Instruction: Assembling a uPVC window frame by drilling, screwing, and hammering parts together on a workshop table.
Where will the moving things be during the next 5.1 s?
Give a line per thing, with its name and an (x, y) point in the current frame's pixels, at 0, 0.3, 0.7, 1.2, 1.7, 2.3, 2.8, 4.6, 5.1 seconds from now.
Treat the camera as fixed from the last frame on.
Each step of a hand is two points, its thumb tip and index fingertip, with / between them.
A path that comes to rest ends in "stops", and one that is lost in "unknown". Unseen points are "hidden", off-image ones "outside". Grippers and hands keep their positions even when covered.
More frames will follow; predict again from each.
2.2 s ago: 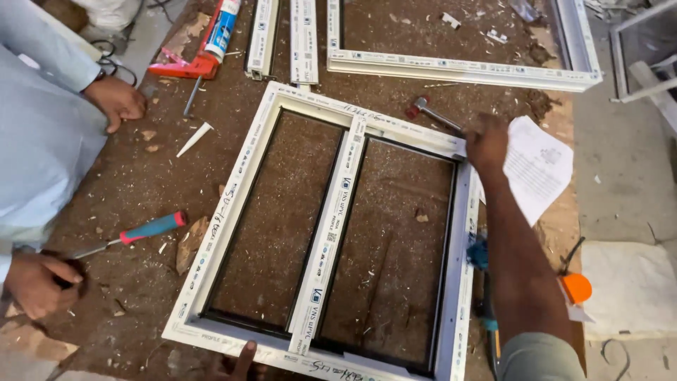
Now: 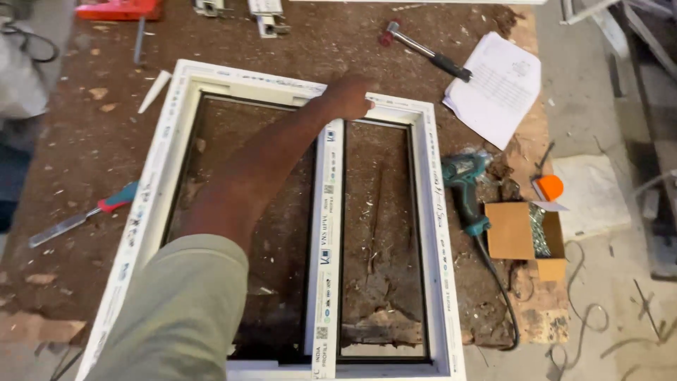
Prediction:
white uPVC window frame with divider: (291, 233) (309, 223) (317, 222) (284, 203) (287, 201) (299, 197) (299, 197) (299, 197) (318, 203)
teal corded drill: (463, 185) (463, 185) (463, 185) (463, 185) (463, 185) (466, 171) outside hidden hidden
chisel with teal and red handle: (97, 208) (97, 208) (92, 203) (78, 210) stops
left hand: (367, 105)/(373, 83) (141, 127)/(138, 122) (100, 210)/(98, 190) (109, 230)/(86, 209) (180, 211)/(175, 185) (389, 276)/(405, 268) (451, 277)/(445, 275) (333, 146)/(346, 124) (347, 104)/(344, 91)

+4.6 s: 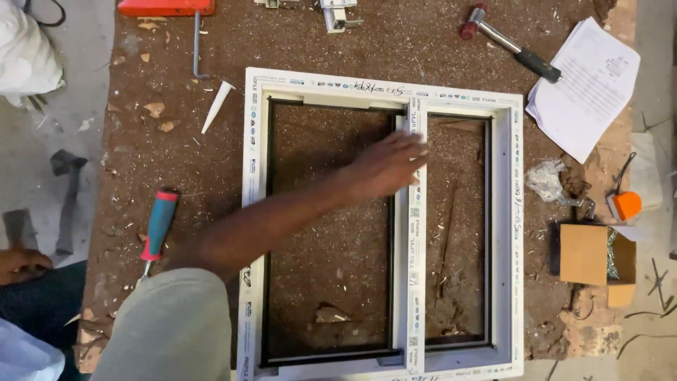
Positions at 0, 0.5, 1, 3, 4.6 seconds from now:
white uPVC window frame with divider: (381, 228) (385, 229) (380, 226) (394, 211) (409, 214)
left hand: (418, 181)/(435, 155) (422, 112)/(416, 90) (417, 116)/(418, 97) (399, 129)/(398, 115) (415, 128)/(400, 115)

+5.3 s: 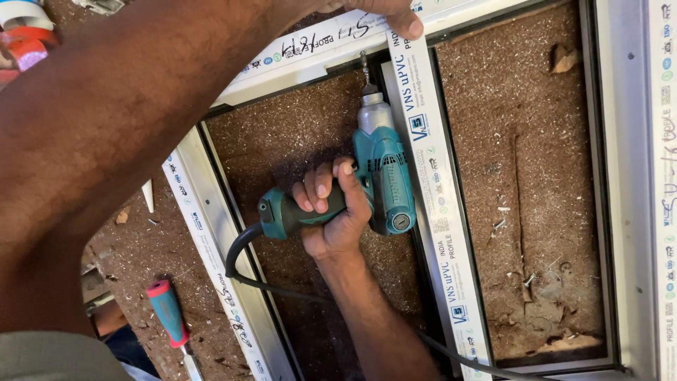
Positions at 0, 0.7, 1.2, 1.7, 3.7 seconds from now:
white uPVC window frame with divider: (434, 206) (420, 223) (395, 196) stops
teal corded drill: (368, 180) (381, 174) outside outside outside
left hand: (410, 47)/(395, 27) (418, 33)/outside outside outside (559, 368)/(565, 374)
right hand: (349, 164)/(339, 172) (356, 182)/(351, 149) outside outside outside

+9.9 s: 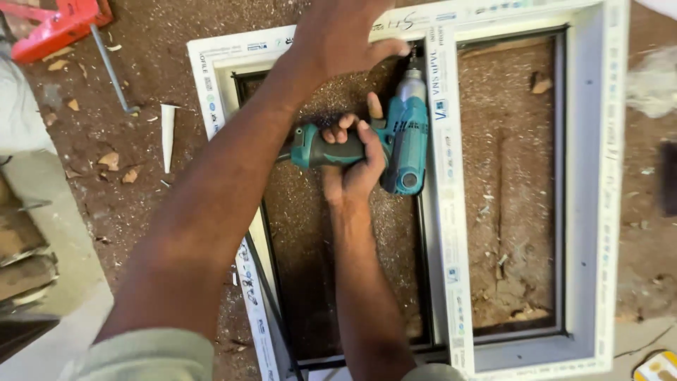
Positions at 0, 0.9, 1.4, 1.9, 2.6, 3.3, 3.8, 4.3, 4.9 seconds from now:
white uPVC window frame with divider: (418, 196) (360, 210) (426, 199) (413, 202) (401, 188) (405, 185) (408, 184) (406, 199) (408, 197)
red-tipped mallet with black grip: hidden hidden outside outside outside (567, 1) (504, 38) (533, 45) (555, 22)
teal corded drill: (389, 143) outside outside outside stops
left hand: (405, 50)/outside (402, 188)/(392, 134) outside/(461, 347) (451, 318)/(452, 310) (477, 80)/(469, 15) (469, 94)/(456, 31) (470, 94)/(452, 34) (473, 101)/(457, 39) (479, 112)/(473, 50)
right hand: (366, 126)/(375, 94) outside outside outside outside (586, 68)/(586, 10) (545, 91)/(537, 43) (563, 92)/(559, 40) (568, 74)/(579, 11)

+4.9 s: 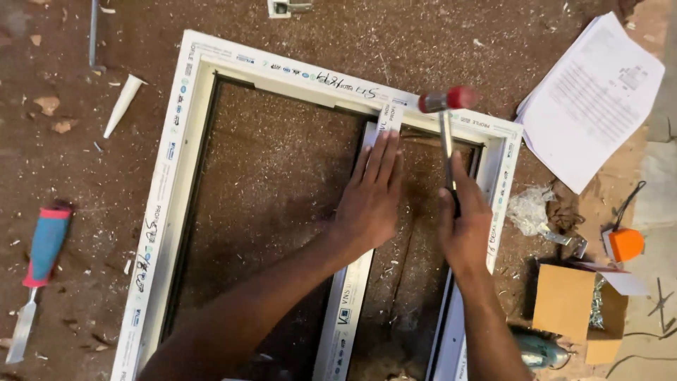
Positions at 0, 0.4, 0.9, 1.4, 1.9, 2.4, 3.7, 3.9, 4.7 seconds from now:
white uPVC window frame with divider: (315, 238) (315, 238) (318, 234) (319, 247) (318, 240) (309, 288) (325, 291) (326, 270) (314, 268)
red-tipped mallet with black grip: (447, 153) (419, 140) (427, 145) (465, 239) (424, 345) outside outside outside outside
left hand: (390, 192)/(398, 147) (391, 213)/(398, 160) (391, 216)/(397, 156) (393, 178)/(401, 138) (361, 320)/(348, 269) outside/(313, 373) outside outside outside
right hand: (447, 190)/(461, 153) (432, 189)/(431, 148) (433, 190)/(436, 152) (451, 271)/(472, 239) (424, 380)/(431, 347) outside outside outside outside

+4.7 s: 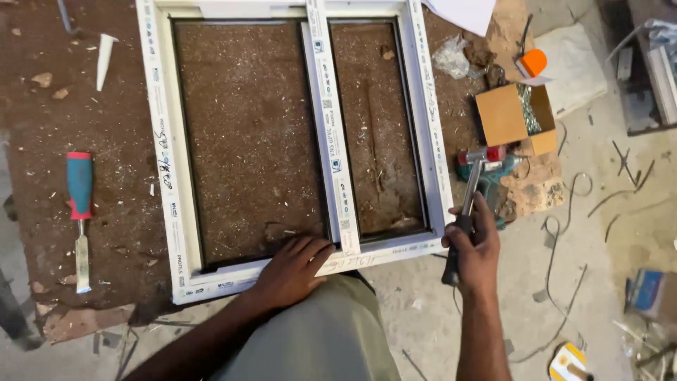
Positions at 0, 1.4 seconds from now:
red-tipped mallet with black grip: (465, 212) (468, 139)
left hand: (324, 283)/(331, 250) (244, 174)/(238, 160)
right hand: (452, 230)/(474, 194) (502, 185)/(521, 156)

